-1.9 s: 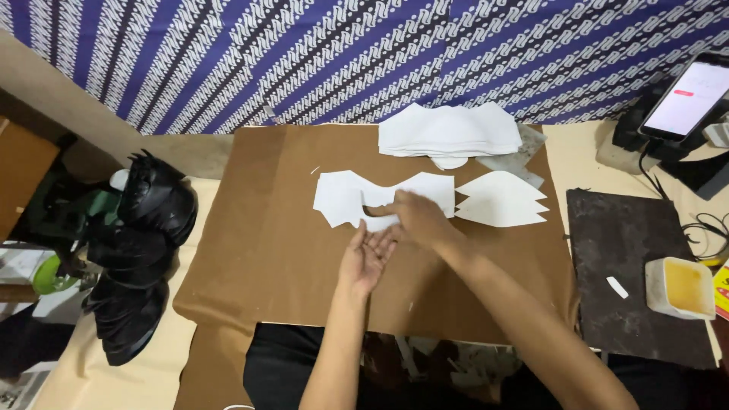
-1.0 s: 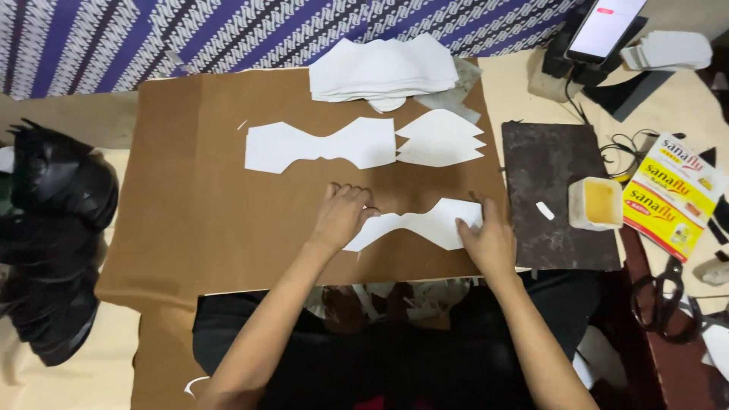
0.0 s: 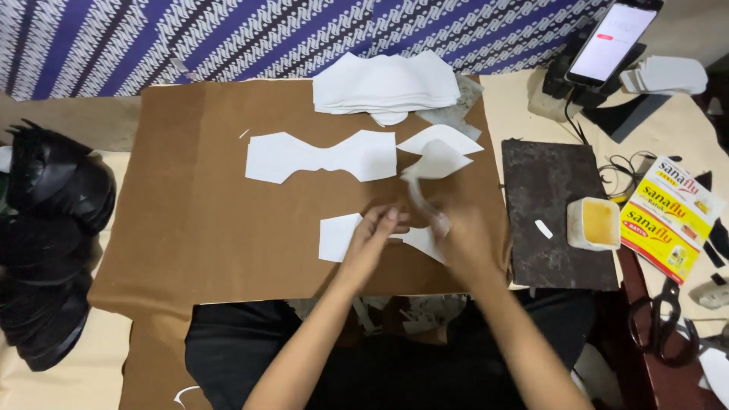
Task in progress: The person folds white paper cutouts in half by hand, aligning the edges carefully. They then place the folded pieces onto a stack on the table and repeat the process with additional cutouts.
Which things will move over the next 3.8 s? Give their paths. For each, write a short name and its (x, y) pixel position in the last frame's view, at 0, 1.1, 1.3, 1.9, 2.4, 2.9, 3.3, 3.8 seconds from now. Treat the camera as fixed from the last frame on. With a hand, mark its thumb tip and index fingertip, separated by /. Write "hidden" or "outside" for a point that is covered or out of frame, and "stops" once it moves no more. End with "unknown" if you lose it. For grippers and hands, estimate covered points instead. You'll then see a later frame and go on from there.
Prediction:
white bow-shaped paper cutout: (399, 235) (399, 235) (399, 235) (399, 243) (405, 293) (410, 327) (416, 327) (419, 327)
white leaf-shaped paper cutout: (419, 196) (456, 283) (462, 313) (455, 309) (473, 328) (469, 335) stops
white leaf-shaped paper cutout: (437, 163) (439, 193) (467, 148) (461, 174) stops
left hand: (394, 209)/(399, 205) (443, 183)/(433, 184) (464, 160)/(467, 165) (397, 246)/(395, 239) (404, 303)/(413, 295) (399, 325)/(413, 335) (410, 332)/(405, 357) (410, 337)/(421, 356)
right hand: (427, 218)/(428, 212) (443, 249)/(441, 235) (455, 290)/(448, 265) (452, 302)/(449, 287) (464, 326)/(467, 305) (449, 343)/(458, 324) stops

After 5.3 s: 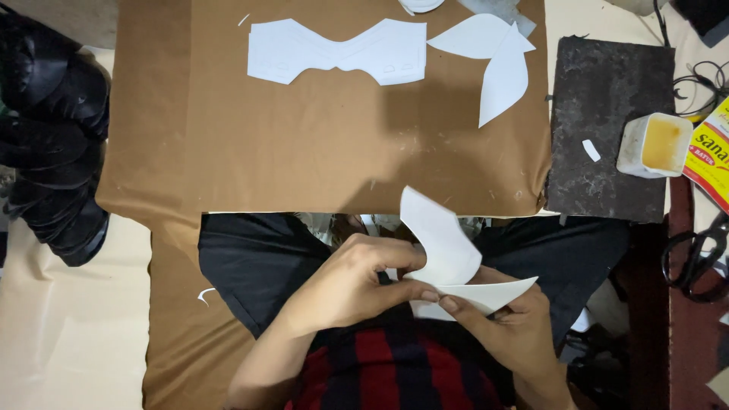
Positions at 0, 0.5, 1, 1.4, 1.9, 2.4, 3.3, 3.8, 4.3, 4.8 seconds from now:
white bow-shaped paper cutout: (435, 264) (438, 263) (440, 260) (438, 259) (439, 258) (439, 259) (433, 257) (446, 243) (453, 239) (429, 222)
white leaf-shaped paper cutout: (476, 297) (463, 293) (441, 298) (441, 294) (441, 296) (435, 299) (431, 296) (459, 278) (459, 283) (460, 254)
left hand: (437, 295)/(412, 286) (438, 288)/(396, 279) (437, 283)/(426, 277) (439, 285)/(439, 268) (442, 286)/(427, 279) (442, 282)/(428, 271) (431, 282)/(431, 256) (437, 272)/(424, 268) (441, 268)/(410, 267) (429, 236)/(416, 243)
right hand: (445, 301)/(447, 276) (440, 296)/(441, 284) (451, 291)/(449, 284) (454, 293)/(458, 291) (449, 292)/(457, 301) (444, 292)/(451, 275) (457, 272)/(458, 264) (478, 245)/(484, 235) (456, 246)/(462, 227) (435, 240)/(445, 208)

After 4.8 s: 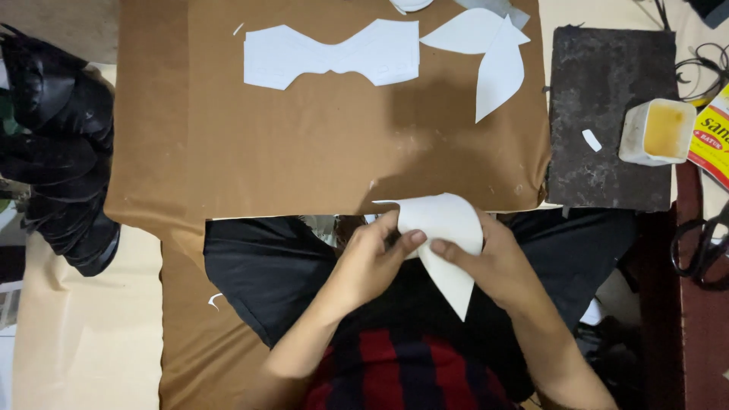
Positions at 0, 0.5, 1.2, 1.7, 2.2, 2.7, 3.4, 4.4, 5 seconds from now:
white bow-shaped paper cutout: (421, 220) (422, 225) (424, 225) (423, 225) (416, 224) (409, 216) (396, 227) (414, 214) (417, 218)
white leaf-shaped paper cutout: (454, 251) (460, 239) (461, 229) (462, 222) (451, 226) (443, 220) (429, 228) (451, 225) (451, 229)
left hand: (423, 234)/(411, 242) (421, 228)/(410, 248) (425, 229)/(414, 244) (445, 244)/(423, 218) (429, 231)/(412, 201) (424, 222)/(412, 201) (439, 239)/(422, 214) (424, 225)/(414, 235) (413, 222)/(407, 233)
right hand: (429, 238)/(439, 205) (433, 228)/(437, 209) (431, 236)/(444, 201) (431, 230)/(446, 197) (440, 255)/(439, 208) (439, 242)/(441, 222) (429, 242)/(431, 247) (421, 243)/(425, 238) (413, 261)/(417, 237)

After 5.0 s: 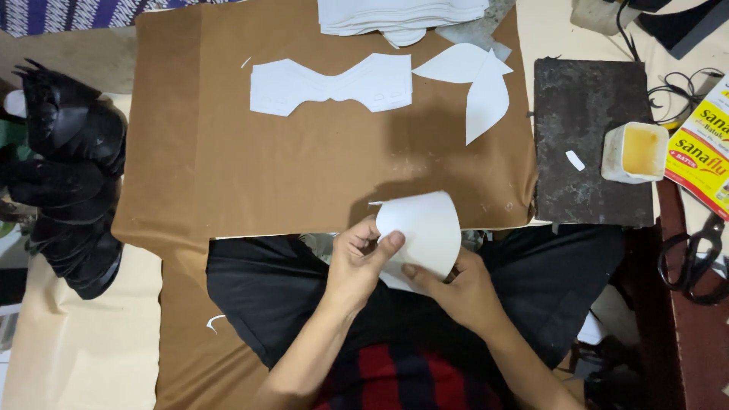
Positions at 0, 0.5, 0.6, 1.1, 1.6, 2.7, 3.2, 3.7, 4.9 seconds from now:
white bow-shaped paper cutout: (412, 231) (417, 230) (428, 224) (438, 223) (434, 216) (439, 223) (446, 226) (423, 223) (431, 251)
white leaf-shaped paper cutout: (444, 240) (446, 244) (456, 239) (460, 246) (454, 240) (458, 246) (465, 249) (455, 226) (460, 263)
left hand: (408, 233)/(402, 245) (411, 239)/(402, 250) (419, 248)/(404, 257) (420, 253)/(402, 255) (424, 254)/(409, 250) (430, 253)/(400, 257) (430, 251)/(413, 256) (427, 242)/(415, 239) (425, 291)/(419, 279)
right hand: (409, 272)/(413, 250) (400, 279)/(416, 253) (420, 261)/(427, 245) (422, 245)/(427, 230) (419, 249)/(425, 237) (431, 237)/(446, 212) (428, 219)/(453, 194) (428, 223)/(431, 216) (510, 198)/(442, 191)

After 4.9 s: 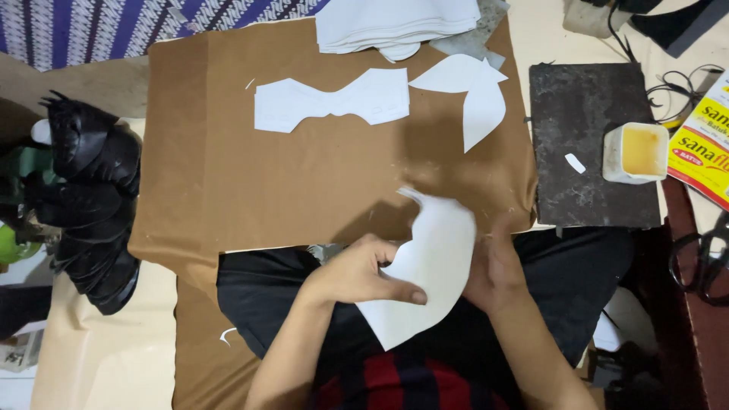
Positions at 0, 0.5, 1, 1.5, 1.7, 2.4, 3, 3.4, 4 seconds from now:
white bow-shaped paper cutout: (427, 260) (421, 197) (414, 197) (409, 204) (413, 204) (411, 209) (402, 217) stops
white leaf-shaped paper cutout: (456, 271) (421, 229) (414, 226) (411, 230) (414, 231) (412, 236) (406, 242) (409, 245) (403, 242)
left hand: (423, 300)/(417, 288) (366, 192)/(383, 180) (336, 200)/(361, 180) (338, 203)/(365, 190) (334, 210)/(366, 202) (343, 224)/(354, 203) (373, 217)/(374, 203) (381, 218)/(384, 199) (369, 206)/(385, 196)
right hand: (503, 205)/(438, 200) (467, 195)/(458, 180) (473, 199)/(457, 187) (474, 209)/(456, 196) (484, 207)/(466, 190) (468, 217)/(461, 202) (463, 216)/(446, 196) (442, 212)/(432, 197) (428, 213)/(431, 189)

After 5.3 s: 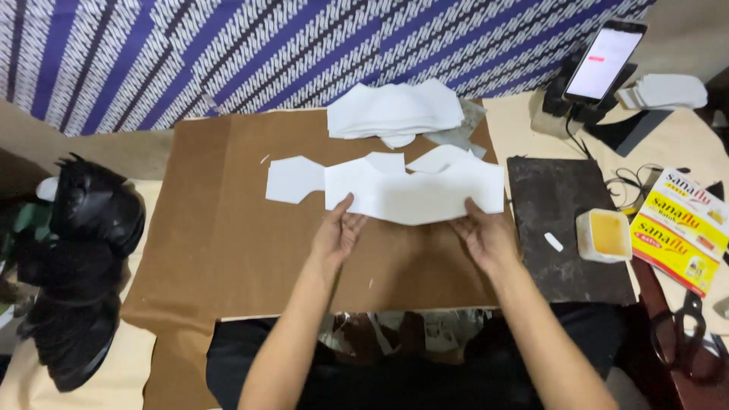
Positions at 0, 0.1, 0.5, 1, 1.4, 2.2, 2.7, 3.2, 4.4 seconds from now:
white bow-shaped paper cutout: (412, 190) (408, 167) (400, 100) (396, 103) stops
white leaf-shaped paper cutout: (412, 212) (408, 187) (400, 117) (396, 118) stops
white leaf-shaped paper cutout: (469, 193) (469, 193) (469, 193) (469, 193) (469, 193) (466, 193) (436, 252) (480, 239) (423, 248)
white leaf-shaped paper cutout: (442, 157) (442, 157) (442, 157) (442, 157) (442, 157) (444, 164) (422, 191) (448, 188) (447, 181)
left hand: (353, 196)/(356, 199) (352, 170)/(351, 177) (347, 108)/(340, 114) (353, 113)/(341, 117) (334, 131)/(329, 136) (381, 244)/(381, 236) (428, 220)/(414, 231) (445, 204)/(444, 192) (288, 195)/(266, 195)
right hand: (467, 194)/(467, 189) (461, 170)/(460, 172) (449, 100)/(455, 103) (437, 101)/(442, 111) (466, 120)/(481, 118) (453, 197)/(486, 185) (423, 246)/(433, 237) (472, 231)/(483, 227) (437, 245)/(442, 236)

